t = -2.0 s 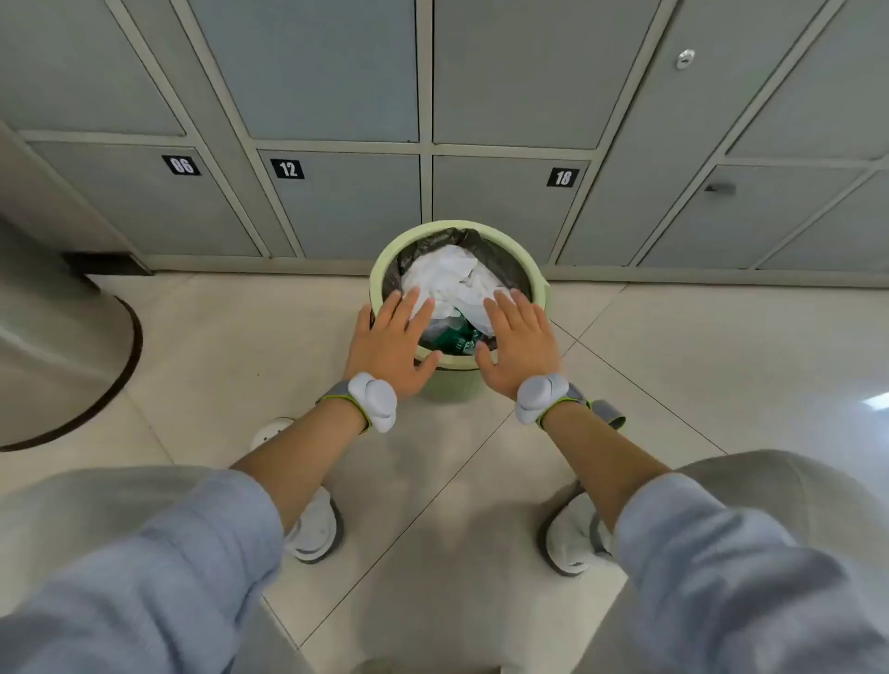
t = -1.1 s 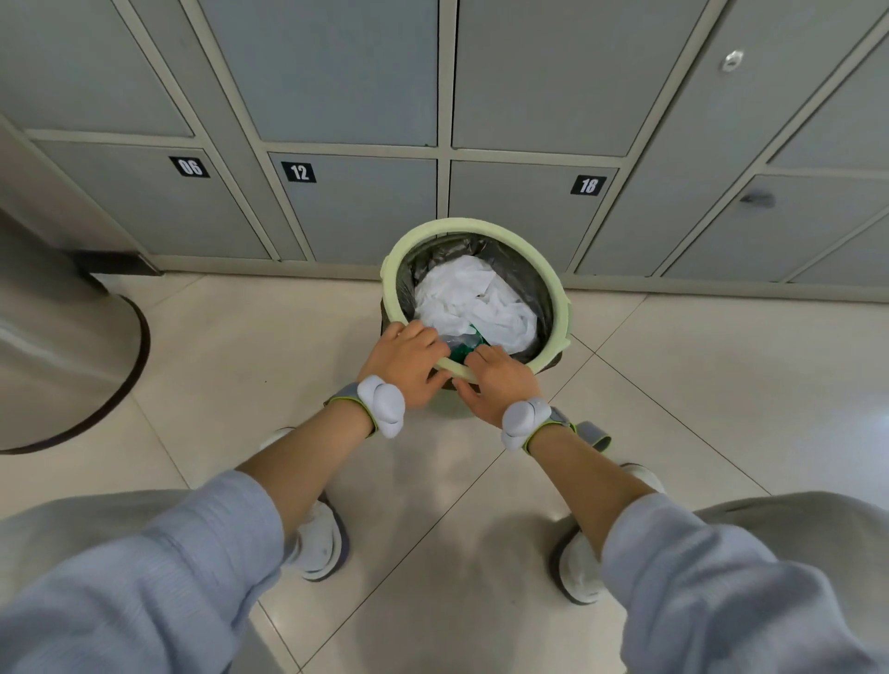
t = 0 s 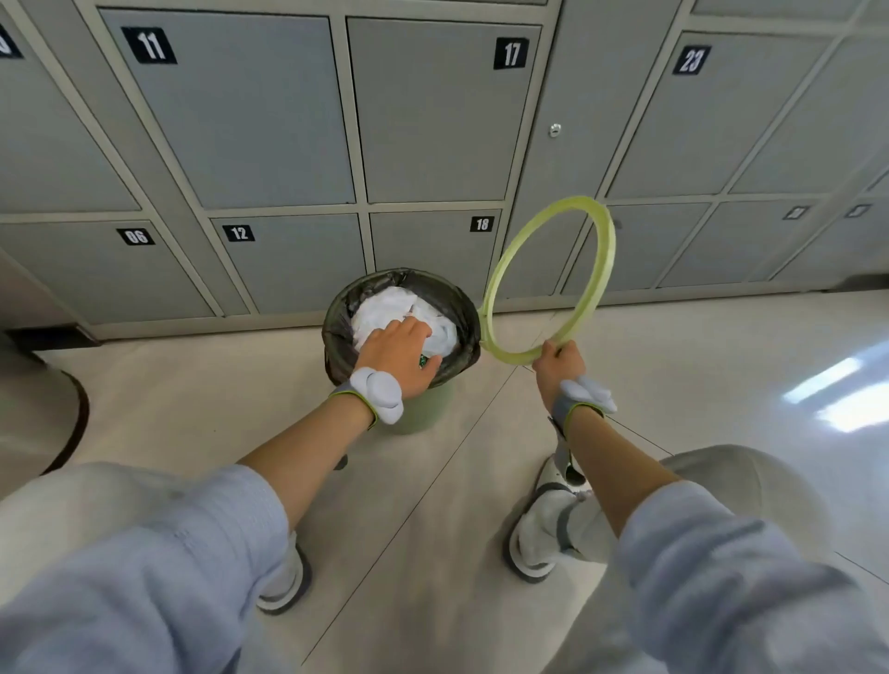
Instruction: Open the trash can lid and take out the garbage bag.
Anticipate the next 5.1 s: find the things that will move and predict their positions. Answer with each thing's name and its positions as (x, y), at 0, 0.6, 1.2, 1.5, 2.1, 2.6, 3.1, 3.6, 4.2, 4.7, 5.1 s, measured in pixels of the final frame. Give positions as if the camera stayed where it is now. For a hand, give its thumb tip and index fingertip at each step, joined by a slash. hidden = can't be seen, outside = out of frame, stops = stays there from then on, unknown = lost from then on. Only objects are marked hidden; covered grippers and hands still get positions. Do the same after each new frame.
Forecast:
black garbage bag with trash: (401, 320) (401, 320) (401, 320) (403, 330) (400, 329) (393, 330) (392, 330) (389, 339) (387, 346) (386, 332) (389, 336)
left hand: (438, 355)/(427, 333) (428, 360)/(412, 356) (346, 356)/(314, 356) (329, 357)/(325, 370) (336, 372)/(342, 376) (331, 367)/(334, 373) (353, 326)/(351, 334) (327, 317)/(309, 331) (305, 345)/(309, 354) (315, 288)/(319, 287) (344, 313)/(311, 320)
right hand: (552, 342)/(546, 360) (512, 374)/(509, 389) (469, 356)/(477, 374) (470, 357)/(472, 367) (472, 362)/(474, 367) (468, 349)/(467, 349) (448, 324)/(444, 324) (435, 295)/(447, 309) (444, 305)/(445, 317) (432, 279)/(425, 280) (428, 303)/(447, 306)

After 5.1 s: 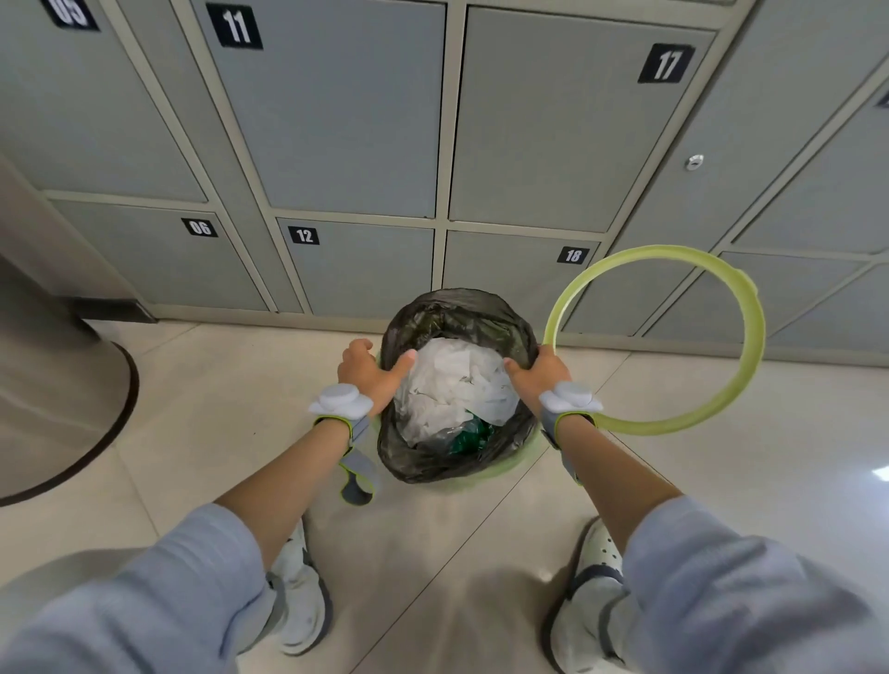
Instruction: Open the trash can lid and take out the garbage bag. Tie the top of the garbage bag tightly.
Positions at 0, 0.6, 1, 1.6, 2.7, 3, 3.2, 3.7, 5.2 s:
black garbage bag with trash: (456, 386) (454, 380) (453, 369) (428, 349) (227, 472) (186, 493) (197, 509) (278, 504) (266, 522)
left hand: (410, 354)/(370, 352) (384, 355)/(378, 372) (381, 317)/(368, 338) (339, 241)/(321, 273) (106, 425)/(115, 452) (104, 459)/(101, 484) (129, 500)/(124, 522) (203, 505)/(205, 517) (193, 529)/(176, 512)
right hand: (506, 356)/(526, 359) (542, 352)/(541, 370) (545, 323)/(544, 342) (500, 236)/(516, 264) (248, 368)/(265, 384) (244, 391)/(256, 411) (262, 422)/(278, 436) (316, 449)/(317, 451) (326, 470)/(315, 453)

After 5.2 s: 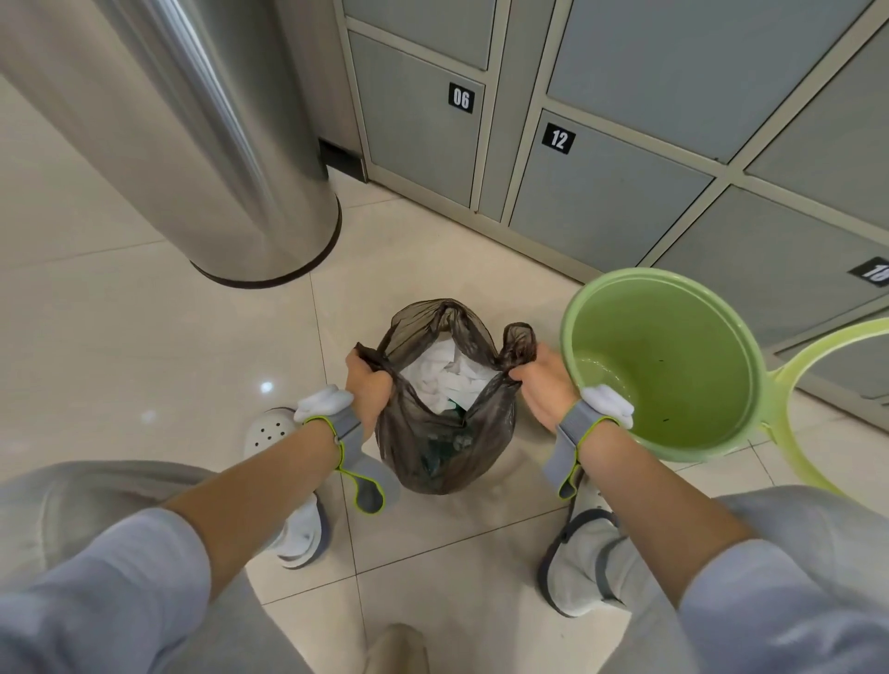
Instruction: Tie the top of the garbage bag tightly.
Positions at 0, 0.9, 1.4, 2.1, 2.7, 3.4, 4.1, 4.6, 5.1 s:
black garbage bag with trash: (444, 397) (442, 388) (433, 395) (433, 388) (435, 408) (452, 419) (440, 416) (452, 411) (445, 416)
left hand: (387, 372)/(373, 351) (371, 353)/(373, 347) (343, 366)/(343, 362) (350, 348)/(364, 339) (346, 358)/(355, 357) (412, 396)/(417, 382) (372, 394)/(367, 390) (398, 364)/(403, 361) (461, 375)/(453, 365)
right hand: (510, 378)/(504, 358) (522, 350)/(509, 350) (544, 367)/(535, 363) (530, 350)/(521, 350) (540, 358)/(532, 362) (491, 368)/(486, 360) (503, 375)/(498, 378) (499, 376)/(493, 377) (458, 384)/(448, 363)

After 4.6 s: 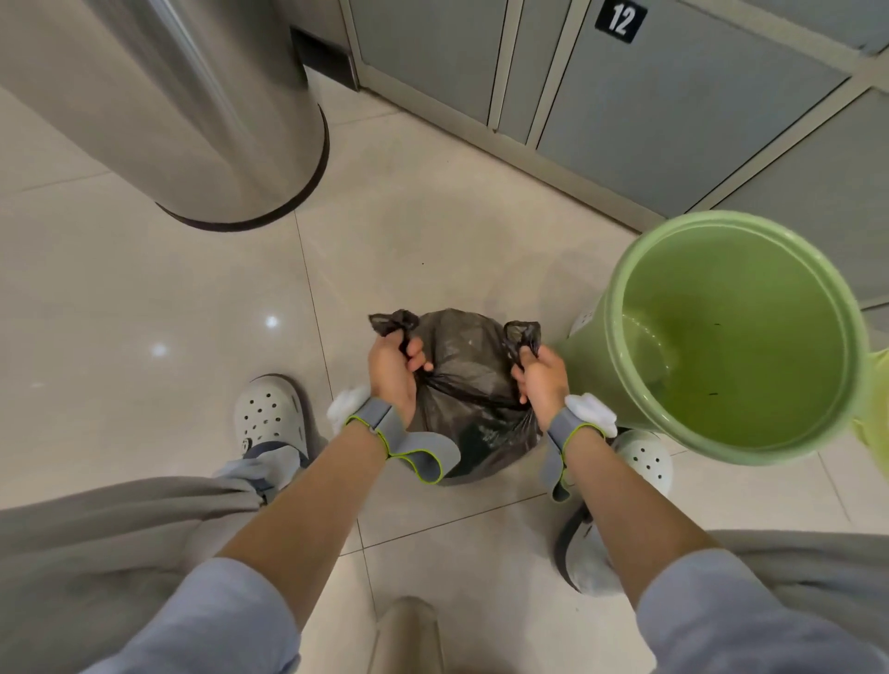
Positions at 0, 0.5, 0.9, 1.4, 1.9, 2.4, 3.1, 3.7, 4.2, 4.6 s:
black garbage bag with trash: (467, 393) (458, 400) (453, 399) (457, 405) (447, 409) (454, 416) (466, 419) (486, 439) (467, 433) (474, 427)
left hand: (401, 336)/(407, 335) (479, 354)/(468, 337) (433, 340)/(437, 339) (452, 347)/(458, 360) (469, 395)/(460, 375) (462, 395)/(466, 382) (487, 383)/(495, 385) (446, 382)/(452, 381) (411, 389)/(417, 388) (447, 369)/(459, 375)
right hand: (524, 350)/(518, 353) (474, 361)/(462, 334) (455, 374)/(460, 373) (480, 378)/(467, 388) (517, 351)/(506, 357) (493, 356)/(486, 362) (483, 350)/(493, 372) (522, 360)/(520, 360) (542, 379)/(530, 384) (510, 365)/(503, 378)

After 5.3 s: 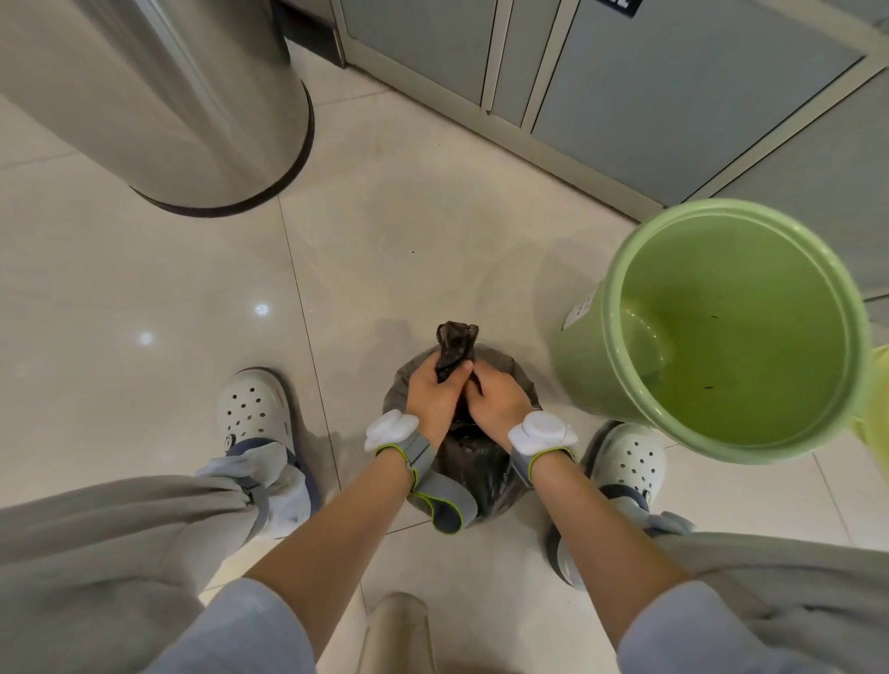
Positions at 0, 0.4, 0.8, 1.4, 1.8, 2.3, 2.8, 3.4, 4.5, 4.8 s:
black garbage bag with trash: (465, 428) (456, 425) (449, 413) (440, 404) (458, 411) (467, 424) (464, 418) (466, 404) (459, 361) (467, 363)
left hand: (468, 363)/(466, 353) (437, 354)/(433, 365) (461, 363)/(469, 366) (472, 365)/(479, 367) (461, 363)/(463, 375) (469, 390)/(470, 374) (455, 368)/(463, 352) (432, 352)/(436, 340) (435, 335)/(452, 330) (451, 341)/(469, 337)
right hand: (468, 375)/(464, 379) (459, 378)/(459, 395) (483, 369)/(470, 368) (472, 344)/(457, 365) (478, 350)/(477, 372) (478, 382)/(464, 365) (483, 349)/(473, 354) (504, 341)/(498, 342) (482, 320)/(472, 342) (483, 356)/(475, 334)

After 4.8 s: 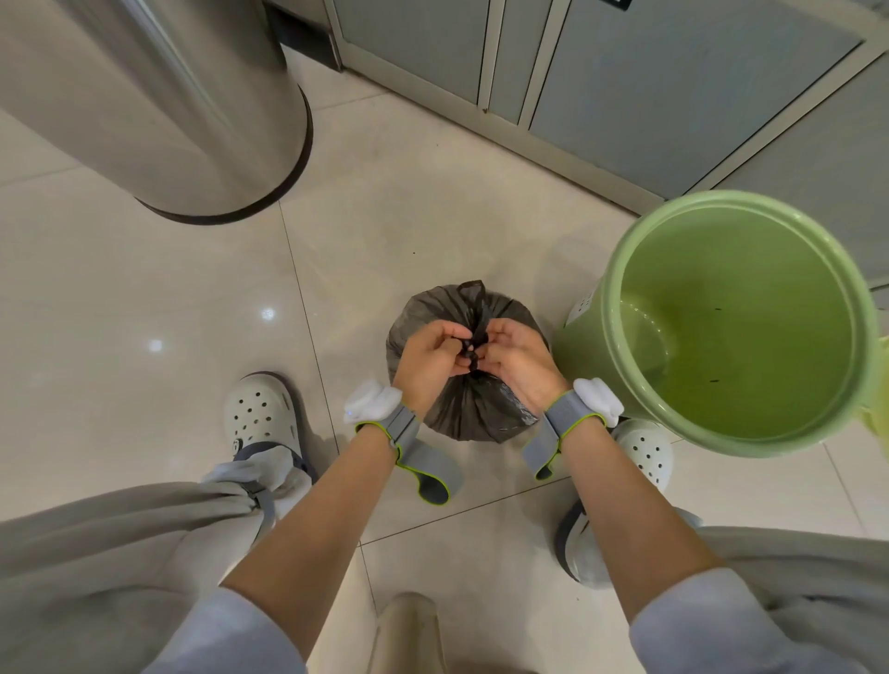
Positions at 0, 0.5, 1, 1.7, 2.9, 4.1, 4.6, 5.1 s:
black garbage bag with trash: (468, 363) (470, 364) (467, 364) (453, 368) (450, 383) (455, 381) (438, 387) (445, 382)
left hand: (452, 341)/(469, 337) (448, 346)/(475, 308) (468, 362)/(464, 351) (452, 344)/(470, 347) (448, 345)/(450, 349) (464, 356)/(471, 353) (476, 350)/(459, 354) (475, 369)/(470, 353)
right hand: (485, 355)/(475, 333) (476, 354)/(467, 356) (472, 336)/(466, 345) (480, 338)/(470, 331) (459, 362)/(467, 361) (471, 365)/(464, 358) (478, 366)/(463, 379) (475, 356)/(484, 354)

